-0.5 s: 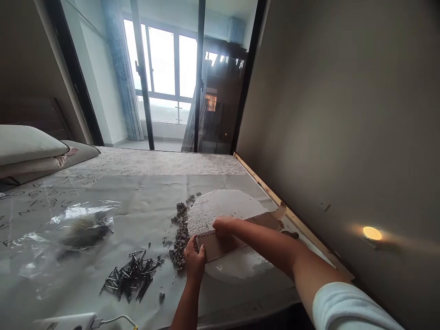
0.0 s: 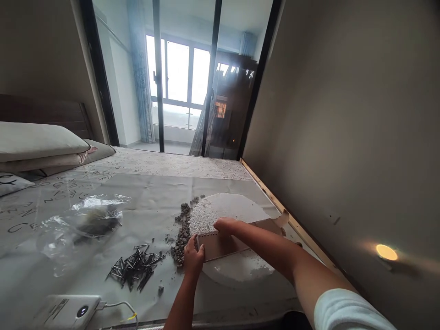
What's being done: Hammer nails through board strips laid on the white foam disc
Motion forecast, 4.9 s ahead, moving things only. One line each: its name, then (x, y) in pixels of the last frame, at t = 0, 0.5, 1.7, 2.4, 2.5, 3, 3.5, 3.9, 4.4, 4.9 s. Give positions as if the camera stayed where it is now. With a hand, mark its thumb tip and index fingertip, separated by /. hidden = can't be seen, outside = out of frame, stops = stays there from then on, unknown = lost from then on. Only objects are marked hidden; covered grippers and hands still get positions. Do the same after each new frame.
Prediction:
small bunch of dark nails: (197, 243) (198, 242) (216, 243) (216, 243) (217, 244) (212, 240) (201, 243) (199, 245) (202, 248) (203, 245)
left hand: (201, 245)/(198, 234) (201, 244)/(197, 233) (216, 244)/(221, 242) (215, 244)/(218, 248) (215, 245)/(218, 248) (214, 239)/(216, 241) (205, 239)/(204, 230) (201, 242)/(200, 236) (204, 238)/(201, 237) (204, 239)/(201, 237)

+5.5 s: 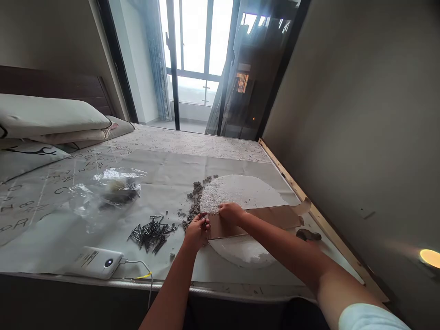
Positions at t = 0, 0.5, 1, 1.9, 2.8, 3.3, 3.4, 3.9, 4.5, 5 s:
right hand: (222, 217)/(223, 215) (219, 218)/(219, 212) (219, 207)/(217, 210) (219, 218)/(220, 214) (219, 208)/(220, 208) (213, 208)/(212, 210) (216, 209)/(216, 211) (214, 218)/(214, 217) (211, 214)/(210, 211) (206, 216)/(204, 216)

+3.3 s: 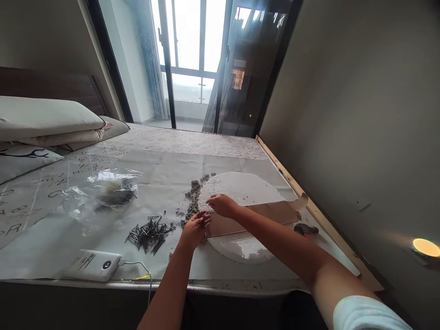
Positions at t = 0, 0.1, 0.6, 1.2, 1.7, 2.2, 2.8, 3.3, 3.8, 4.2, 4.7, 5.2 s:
right hand: (210, 207)/(210, 209) (213, 208)/(214, 210) (211, 217)/(212, 216) (209, 213)/(207, 211) (203, 215)/(201, 216) (213, 217)/(213, 212) (211, 218)/(211, 214) (213, 205)/(212, 206) (205, 215)/(206, 219) (211, 211)/(211, 214) (210, 216)/(210, 217) (207, 216)/(209, 212)

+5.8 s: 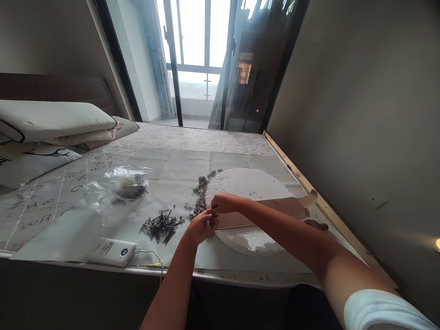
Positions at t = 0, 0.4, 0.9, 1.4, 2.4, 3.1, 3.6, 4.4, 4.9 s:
claw hammer with red and black handle: (318, 226) (318, 226) (318, 226) (344, 262) (338, 248) (318, 247) (288, 236) (281, 235) (263, 228)
small bunch of dark nails: (212, 219) (197, 231) (203, 235) (202, 241) (202, 241) hidden hidden hidden hidden
dark metal nail: hidden hidden hidden hidden (211, 216) (215, 203) (216, 206) stops
left hand: (214, 216)/(214, 211) (199, 232)/(200, 224) (198, 239)/(201, 227) (196, 240)/(196, 238) (211, 215)/(208, 212) (216, 200)/(216, 200) (216, 203)/(218, 203) (216, 203)/(218, 207) (216, 205)/(217, 210)
right hand: (216, 210)/(217, 215) (224, 215)/(216, 214) (295, 274)/(284, 270) (349, 277)/(342, 275) (331, 253)/(334, 253) (318, 280)/(320, 284) (290, 263)/(295, 272) (281, 262)/(290, 270) (265, 252)/(272, 256)

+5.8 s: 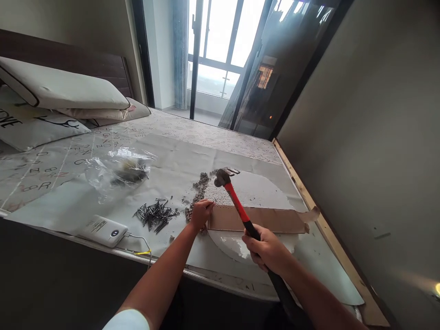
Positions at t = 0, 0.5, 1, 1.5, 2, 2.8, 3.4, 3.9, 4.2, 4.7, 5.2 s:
claw hammer with red and black handle: (245, 219) (240, 226) (239, 228) (242, 221) (240, 225) (236, 230) (238, 223) (235, 229) (233, 233) (237, 227) (236, 229)
left hand: (215, 203)/(215, 209) (215, 203)/(215, 209) (215, 203)/(215, 209) (215, 203)/(216, 208) (215, 203)/(215, 208) (214, 204)/(215, 208) (214, 204)/(215, 210) (214, 205)/(215, 209) (214, 205)/(215, 209) (213, 206)/(215, 208) (203, 204)/(206, 200)
right hand: (240, 238)/(247, 241) (238, 242)/(243, 242) (238, 245)/(242, 243) (239, 243)/(243, 240) (241, 245)/(243, 242) (240, 250)/(241, 245) (237, 247)/(237, 243) (238, 248)/(239, 244) (237, 251)/(238, 246) stops

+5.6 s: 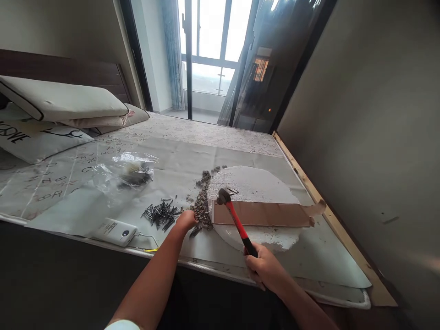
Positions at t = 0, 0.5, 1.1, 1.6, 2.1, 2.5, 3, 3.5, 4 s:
claw hammer with red and black handle: (244, 237) (260, 249) (265, 247) (267, 244) (268, 243) (266, 241) (266, 241) (265, 238) (253, 223)
dark metal nail: hidden (197, 226) (214, 195) (218, 199) stops
left hand: (196, 223)/(196, 223) (195, 227)/(194, 229) (213, 198)/(217, 191) (220, 199)/(222, 198) (220, 196)/(221, 200) stops
right hand: (246, 261)/(246, 255) (260, 279)/(262, 274) (265, 278)/(270, 275) (267, 272)/(270, 269) (268, 271)/(271, 269) (267, 271)/(270, 268) (267, 270)/(270, 268) (266, 267)/(269, 264) (256, 246)/(258, 243)

